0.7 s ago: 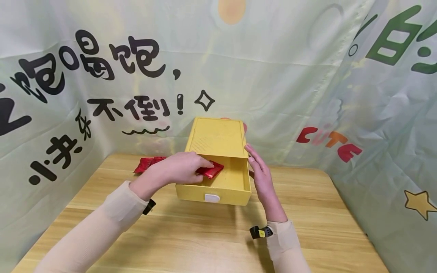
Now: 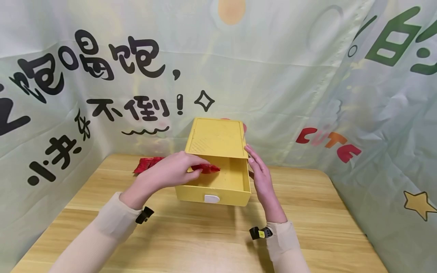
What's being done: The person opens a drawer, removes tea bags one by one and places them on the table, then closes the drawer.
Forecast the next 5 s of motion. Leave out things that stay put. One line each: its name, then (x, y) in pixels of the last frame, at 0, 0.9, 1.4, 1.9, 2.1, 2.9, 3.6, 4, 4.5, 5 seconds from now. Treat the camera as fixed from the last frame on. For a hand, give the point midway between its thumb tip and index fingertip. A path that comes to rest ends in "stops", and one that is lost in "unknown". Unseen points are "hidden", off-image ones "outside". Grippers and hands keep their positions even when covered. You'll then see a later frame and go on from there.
small red tea packet: (206, 168) (193, 158) (173, 147) (165, 140) (164, 141) (167, 146) (171, 159) (172, 163) stops
left hand: (209, 172) (194, 159) (175, 148) (164, 142) (164, 141) (168, 147) (173, 161) (174, 164) (174, 168) (174, 170)

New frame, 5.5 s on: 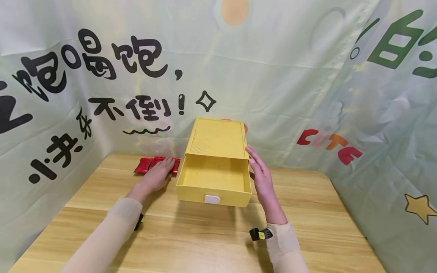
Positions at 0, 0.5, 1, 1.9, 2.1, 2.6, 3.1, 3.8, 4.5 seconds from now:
yellow drawer with white handle: (214, 190) (214, 190) (214, 190) (214, 190) (214, 190) (214, 190) (214, 190) (214, 184) (215, 174)
left hand: (176, 168) (176, 161) (173, 162) (203, 199) (211, 203) (218, 202) (218, 201) (220, 193) (220, 183)

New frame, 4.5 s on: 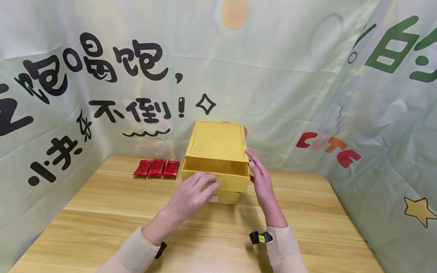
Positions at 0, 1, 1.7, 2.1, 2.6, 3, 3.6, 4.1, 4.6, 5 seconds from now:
yellow drawer with white handle: (215, 177) (216, 168) stops
yellow drawer with white handle: hidden (217, 185) (217, 185) (217, 185) (217, 185) (216, 185) (216, 185) (215, 187) (214, 191) (213, 196)
left hand: (220, 185) (220, 172) (222, 170) (222, 179) (222, 184) (221, 187) (222, 187) (221, 191) (220, 198) (219, 206)

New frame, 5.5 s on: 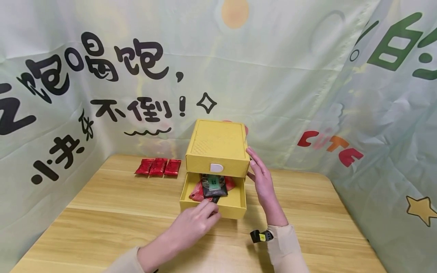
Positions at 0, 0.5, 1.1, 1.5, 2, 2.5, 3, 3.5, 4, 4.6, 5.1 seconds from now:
black and green tea bag: (214, 186) (214, 186) (214, 186) (214, 186) (217, 191) (218, 193) (217, 193) (213, 189) (210, 189) (207, 183) (185, 177)
left hand: (220, 216) (220, 226) (223, 204) (222, 189) (224, 194) (222, 200) (217, 198) (215, 190) (213, 186) (205, 187) (181, 179)

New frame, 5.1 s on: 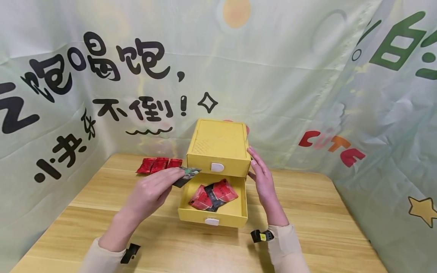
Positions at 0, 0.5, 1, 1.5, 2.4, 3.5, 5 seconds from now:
black and green tea bag: (186, 176) (160, 171) (145, 177) (137, 182) (136, 185) stops
left hand: (182, 178) (155, 176) (144, 180) (136, 182) (129, 193) (141, 179) (198, 187)

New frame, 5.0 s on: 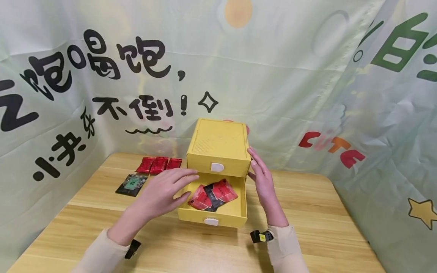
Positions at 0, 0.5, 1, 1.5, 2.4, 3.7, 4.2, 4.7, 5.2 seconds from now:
red and black tea bag: (221, 193) (221, 193) (221, 193) (223, 194) (220, 194) (216, 187) (209, 184) (196, 181) (176, 172)
left hand: (197, 187) (212, 192) (217, 192) (222, 196) (218, 196) (215, 186) (206, 185) (194, 182) (172, 175)

